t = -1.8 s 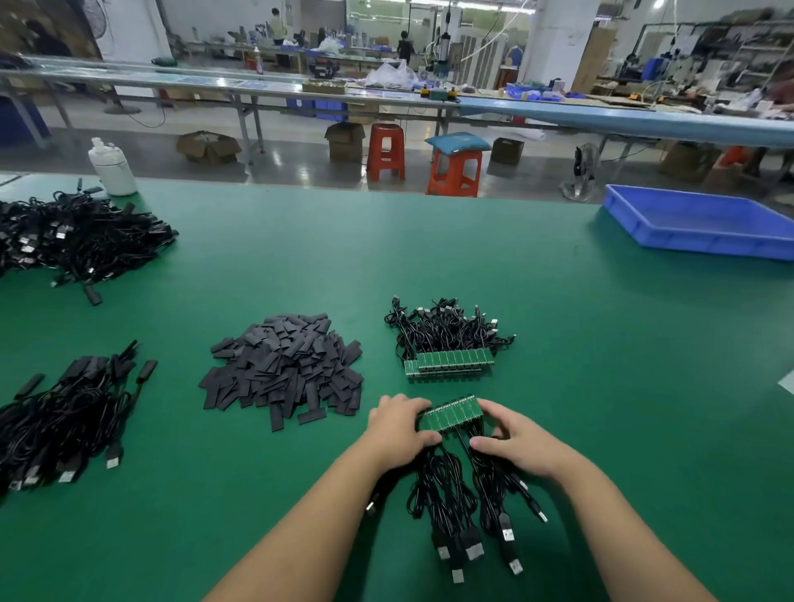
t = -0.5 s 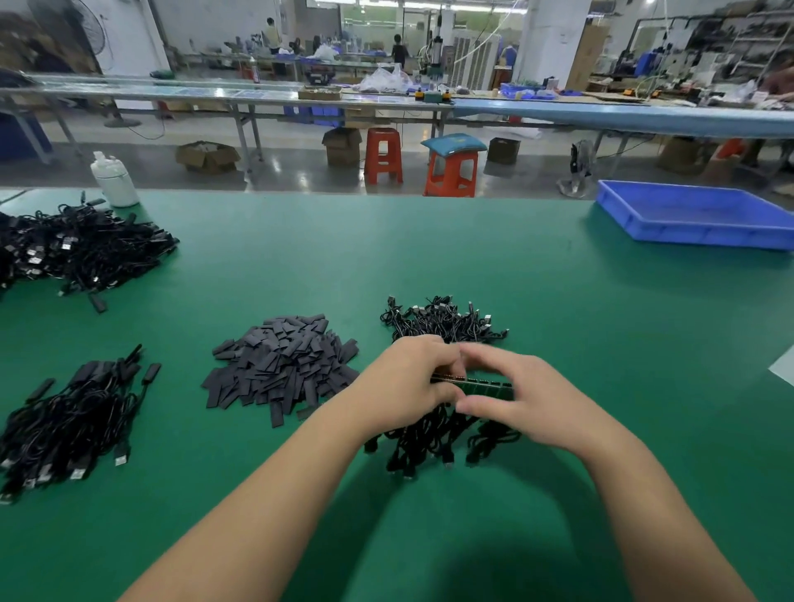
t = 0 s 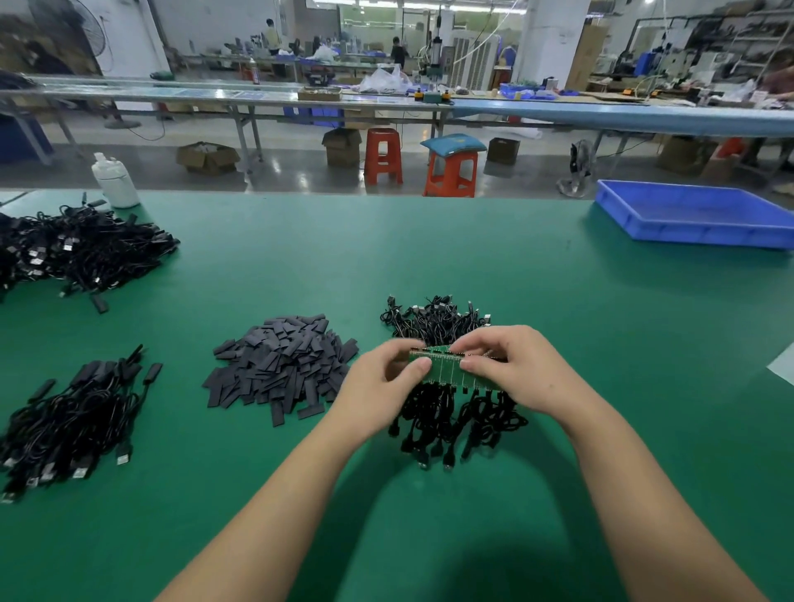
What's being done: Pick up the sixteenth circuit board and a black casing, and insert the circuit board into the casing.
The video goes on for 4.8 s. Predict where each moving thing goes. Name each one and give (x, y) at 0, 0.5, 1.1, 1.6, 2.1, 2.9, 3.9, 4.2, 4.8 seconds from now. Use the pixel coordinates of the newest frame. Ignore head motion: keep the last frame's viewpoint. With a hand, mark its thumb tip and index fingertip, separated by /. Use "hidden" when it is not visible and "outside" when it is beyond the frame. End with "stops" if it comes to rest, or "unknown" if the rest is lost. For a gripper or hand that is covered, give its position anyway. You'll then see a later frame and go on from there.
green circuit board strip with cables: (452, 371) (456, 372) (447, 373) (493, 390) (439, 376) stops
small circuit board with cable: hidden hidden hidden (371, 360) (369, 374) (335, 431) (350, 435) (346, 438) (346, 444)
black casing: (277, 413) (277, 413) (277, 413) (277, 413) (277, 413) hidden (268, 425) (281, 429) (308, 449)
left hand: (426, 361)/(429, 353) (435, 362)/(432, 381) (434, 356)/(426, 378) (379, 361)/(383, 371) (382, 383)/(371, 391) (328, 429)/(331, 427) (280, 428)/(267, 419) (282, 431)/(276, 435) (311, 450)/(314, 435)
right hand: (457, 362)/(449, 355) (439, 348)/(442, 360) (436, 343)/(439, 356) (455, 372)/(467, 385) (391, 352)/(383, 374) (333, 432)/(324, 448) (361, 444)/(347, 431) (360, 443)/(346, 447) (356, 441)/(342, 440)

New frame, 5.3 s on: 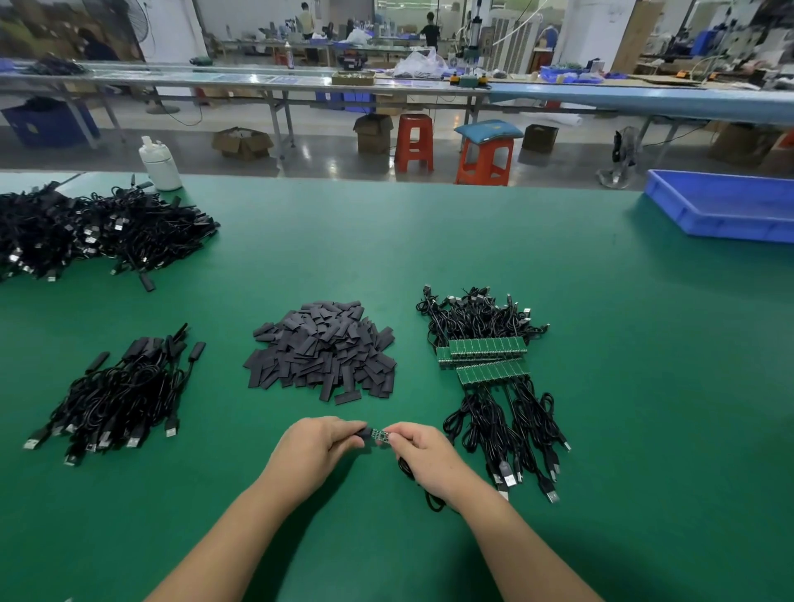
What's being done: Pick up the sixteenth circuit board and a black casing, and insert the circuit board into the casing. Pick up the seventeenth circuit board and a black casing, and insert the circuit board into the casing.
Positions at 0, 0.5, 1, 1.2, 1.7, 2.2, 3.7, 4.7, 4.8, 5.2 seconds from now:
green circuit board strip with cables: (493, 371) (493, 371) (493, 371) (493, 371) (493, 371) (493, 371) (493, 371) (491, 375) (476, 377) (477, 379)
small circuit board with cable: (381, 437) (382, 439) (384, 440) (386, 440) (386, 440) (386, 442) (392, 440) (287, 395) (233, 387) (193, 370)
black casing: (365, 433) (369, 435) (375, 437) (377, 439) (377, 438) (382, 441) (390, 439) (289, 393) (236, 385) (193, 370)
left hand: (361, 435)/(368, 420) (355, 446)/(371, 429) (374, 437)/(379, 431) (374, 443)/(387, 427) (372, 440)/(382, 434) (377, 445)/(388, 437) (372, 442)/(396, 401) (297, 395)/(298, 392) (242, 385)/(240, 392) (180, 405)/(161, 409)
right hand: (390, 433)/(376, 437) (393, 435)/(378, 444) (390, 436)/(376, 445) (389, 437)/(375, 427) (389, 437)/(376, 414) (390, 439)/(375, 422) (393, 435)/(374, 439) (462, 373)/(453, 364) (488, 381)/(471, 366) (483, 385)/(476, 359)

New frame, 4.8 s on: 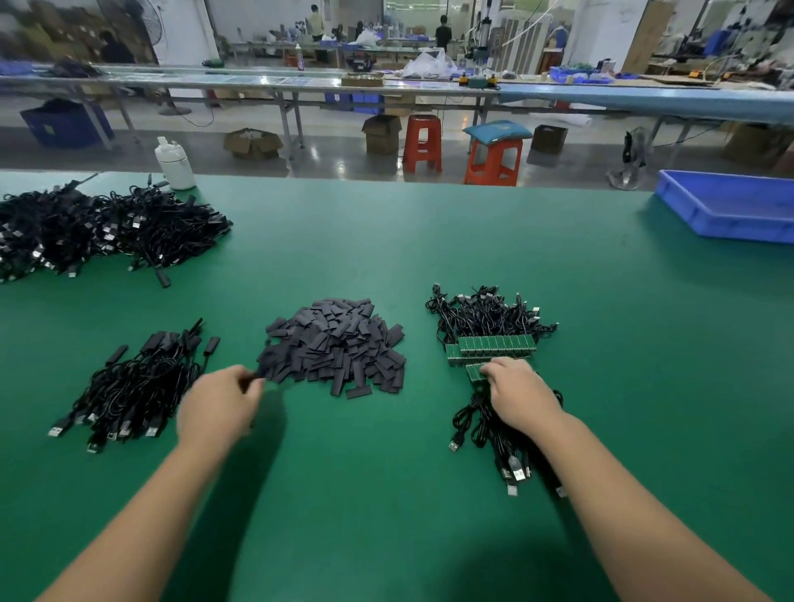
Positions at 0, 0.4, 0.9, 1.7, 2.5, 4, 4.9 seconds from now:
green circuit board strip with cables: (486, 372) (487, 375) (501, 376) (488, 403) (510, 383) (512, 392) (512, 392)
small circuit board with cable: (249, 379) (210, 363) (211, 351) (208, 345) stops
black casing: (252, 377) (210, 363) (211, 349) stops
small circuit board with cable: hidden hidden hidden (449, 383) (417, 384) (384, 391) (381, 414)
left hand: (256, 378)/(254, 385) (196, 397)/(178, 401) (200, 388)/(199, 400) (455, 389)/(455, 404) (421, 390)/(429, 393) (386, 386)/(385, 394) (343, 385)/(327, 385)
right hand: (497, 377)/(480, 363) (492, 382)/(485, 356) (490, 394)/(494, 359) (455, 378)/(458, 389) (498, 365)/(500, 370) (415, 396)/(430, 420) (388, 414)/(386, 442)

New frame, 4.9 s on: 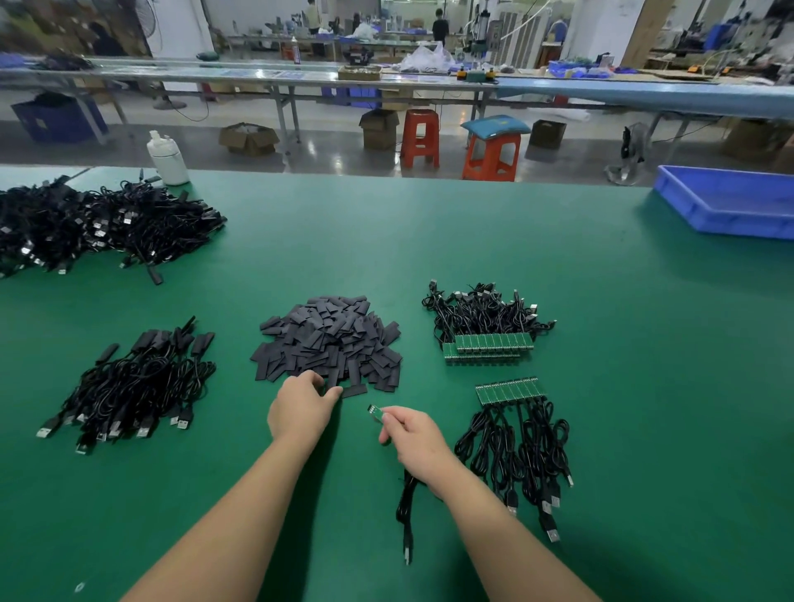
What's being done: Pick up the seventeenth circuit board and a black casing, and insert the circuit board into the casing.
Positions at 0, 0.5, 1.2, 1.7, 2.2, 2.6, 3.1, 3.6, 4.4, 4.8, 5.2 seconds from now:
small circuit board with cable: (376, 413) (377, 418) (380, 428) (381, 425) (378, 431) (376, 436) (367, 437) (376, 434) (373, 436) (370, 434) (408, 381)
black casing: (329, 386) (334, 392) (366, 427) (358, 424) (364, 431) (370, 435) (361, 435) (369, 435) (370, 436) (368, 434) (408, 378)
left hand: (338, 384)/(321, 383) (331, 399)/(332, 385) (370, 440)/(367, 420) (355, 437)/(360, 423) (361, 443)/(367, 425) (366, 451)/(374, 432) (358, 437)/(358, 439) (366, 448)/(366, 430) (369, 452)/(372, 434) (363, 455)/(370, 429) (364, 423)/(369, 426)
right hand: (384, 414)/(381, 442) (389, 421)/(377, 409) (376, 426)/(370, 431) (388, 424)/(374, 428) (385, 428)/(372, 435) (381, 435)/(366, 436) (369, 432)/(368, 450) (384, 429)/(377, 439) (380, 433)/(371, 433) (379, 432)/(371, 441) (398, 395)/(393, 391)

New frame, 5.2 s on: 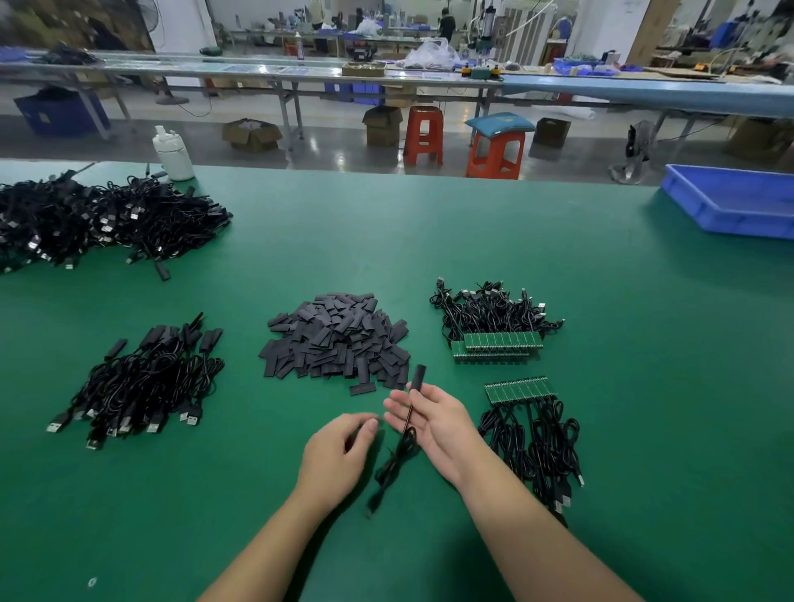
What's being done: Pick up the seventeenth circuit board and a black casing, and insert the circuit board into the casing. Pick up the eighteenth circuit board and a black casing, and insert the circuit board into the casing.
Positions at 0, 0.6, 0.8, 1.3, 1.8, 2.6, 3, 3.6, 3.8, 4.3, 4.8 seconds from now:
green circuit board strip with cables: (517, 390) (517, 390) (517, 390) (517, 390) (517, 390) (509, 393) (503, 404) (491, 397) (485, 399) stops
small circuit board with cable: (418, 379) (414, 369) (331, 388) (174, 346) hidden hidden hidden hidden hidden hidden hidden
black casing: (419, 376) (415, 366) (332, 387) (174, 343) hidden hidden hidden hidden hidden hidden hidden
left hand: (374, 420)/(379, 424) (386, 440)/(382, 442) (324, 396)/(323, 396) (177, 378)/(165, 374) (197, 391)/(210, 381) (388, 422)/(397, 402) (389, 419)/(396, 401) (463, 392)/(456, 380) (463, 392)/(461, 384) (461, 393)/(465, 405) (461, 390)/(464, 400)
right hand: (408, 393)/(403, 389) (404, 384)/(402, 382) (385, 418)/(399, 390) (377, 450)/(393, 397) (377, 451)/(394, 398) (509, 380)/(492, 368) (484, 403)/(488, 394) (470, 385)/(472, 382) (469, 383)/(472, 386) (466, 382)/(471, 388) (468, 376)/(470, 379)

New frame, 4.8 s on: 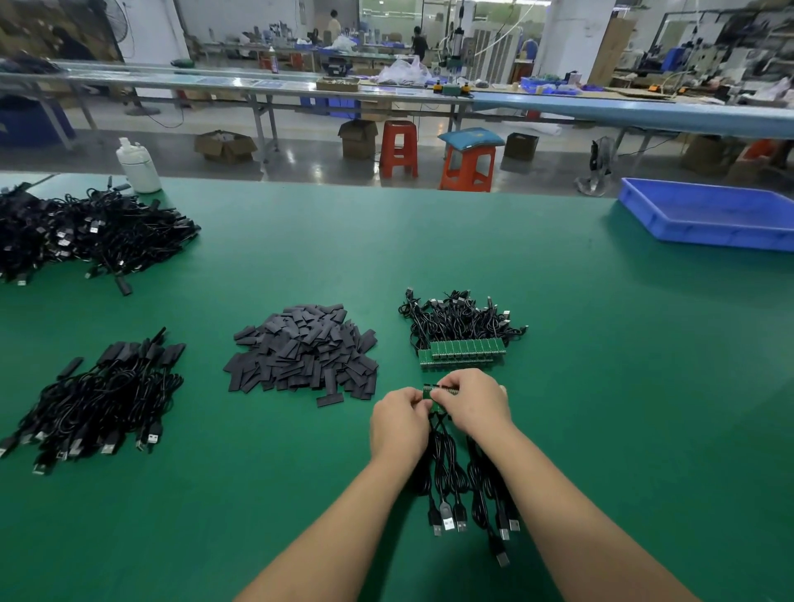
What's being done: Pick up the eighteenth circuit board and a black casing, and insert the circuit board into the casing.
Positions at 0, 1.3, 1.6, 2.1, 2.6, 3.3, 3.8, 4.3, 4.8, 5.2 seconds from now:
green circuit board strip with cables: (444, 406) (484, 383) (497, 381) (500, 393) stops
small circuit board with cable: (427, 393) (411, 404) (363, 391) (359, 392) (373, 382) (370, 409) (363, 418) (362, 428) stops
black casing: (329, 400) (329, 400) (329, 400) (329, 400) (329, 400) (329, 400) (336, 400) (330, 419) stops
left hand: (425, 398)/(429, 407) (408, 418)/(412, 424) (363, 400)/(367, 406) (356, 400)/(360, 406) (378, 391)/(375, 391) (307, 388)/(313, 386) (334, 407)/(330, 400) (327, 422)/(326, 418) (332, 426)/(332, 415) (331, 428)/(325, 422)
right hand: (433, 384)/(435, 387) (474, 370)/(475, 372) (470, 390)/(500, 365) (427, 428)/(460, 446) (368, 412)/(368, 405) (382, 417)/(373, 403) (376, 416)/(365, 415) (370, 430)/(363, 421) (377, 417)/(369, 422) (375, 421)/(367, 435)

